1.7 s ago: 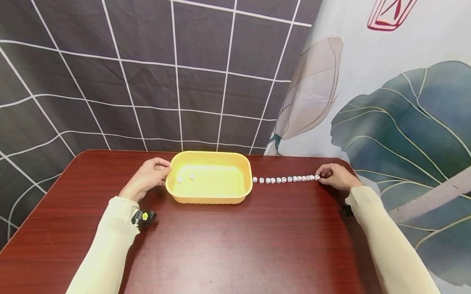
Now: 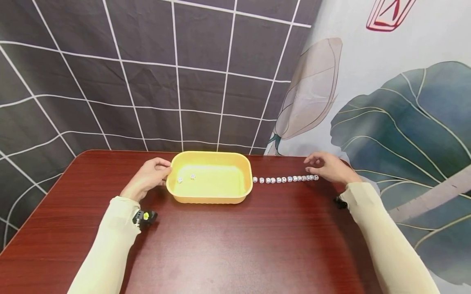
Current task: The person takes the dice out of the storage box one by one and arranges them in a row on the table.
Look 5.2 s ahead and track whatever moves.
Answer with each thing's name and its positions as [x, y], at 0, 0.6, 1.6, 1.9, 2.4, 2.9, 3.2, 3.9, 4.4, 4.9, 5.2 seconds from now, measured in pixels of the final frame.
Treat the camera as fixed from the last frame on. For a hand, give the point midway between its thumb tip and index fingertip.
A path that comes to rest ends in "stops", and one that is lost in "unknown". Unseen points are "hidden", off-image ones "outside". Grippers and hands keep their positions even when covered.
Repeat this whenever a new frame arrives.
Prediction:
right hand: [309, 168] [285, 163] [244, 165] [233, 167] [218, 170] [202, 172] [197, 176] [197, 178] stops

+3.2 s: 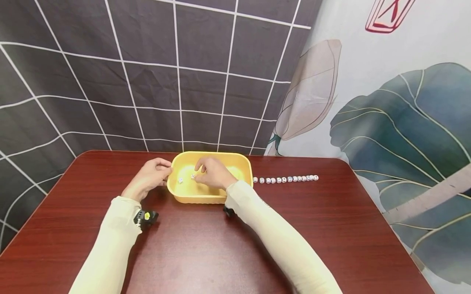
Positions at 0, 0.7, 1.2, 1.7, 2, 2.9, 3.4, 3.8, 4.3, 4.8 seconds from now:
small white die: [193, 176] [193, 176] [192, 178] [192, 177] [192, 177] [202, 177] [209, 173] [217, 173] [231, 170] [248, 170]
right hand: [198, 176] [197, 178] [197, 180] [195, 179] [196, 180] [205, 181] [212, 177] [221, 176] [234, 174] [251, 174]

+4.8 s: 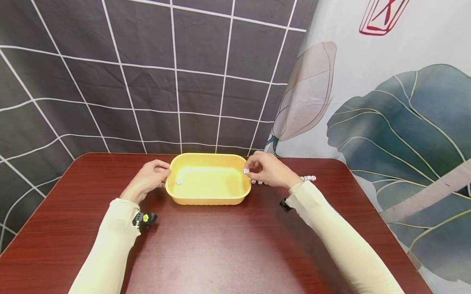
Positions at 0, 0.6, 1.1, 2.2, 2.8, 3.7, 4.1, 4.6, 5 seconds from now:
small white die: [246, 171] [267, 170] [281, 171] [304, 172] [313, 172] [319, 177] stops
right hand: [249, 175] [271, 174] [285, 175] [309, 174] [318, 175] [324, 180] [322, 181] [321, 178] [316, 171]

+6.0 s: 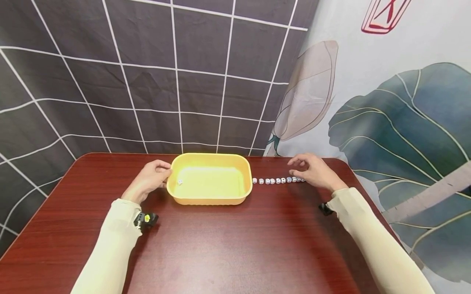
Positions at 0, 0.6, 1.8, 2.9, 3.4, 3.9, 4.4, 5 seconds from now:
right hand: [293, 170] [280, 168] [243, 171] [212, 176] [197, 181] [185, 184] stops

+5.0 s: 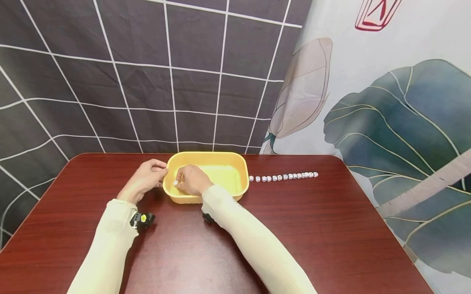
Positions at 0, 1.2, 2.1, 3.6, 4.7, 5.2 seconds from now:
small white die: [175, 183] [193, 179] [218, 175] [266, 167] [301, 167] [312, 168]
right hand: [179, 185] [196, 183] [221, 177] [269, 170] [306, 170] [317, 170]

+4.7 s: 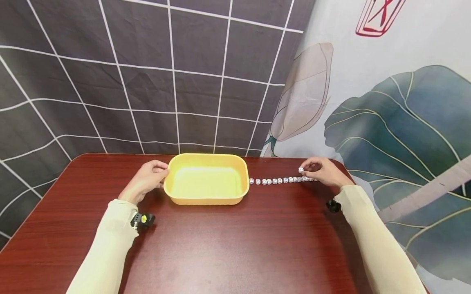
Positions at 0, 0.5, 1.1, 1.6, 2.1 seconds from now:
small white die: [301, 170] [313, 171] [322, 174] [321, 177] hidden
right hand: [306, 173] [317, 173] [326, 177] [325, 180] unknown

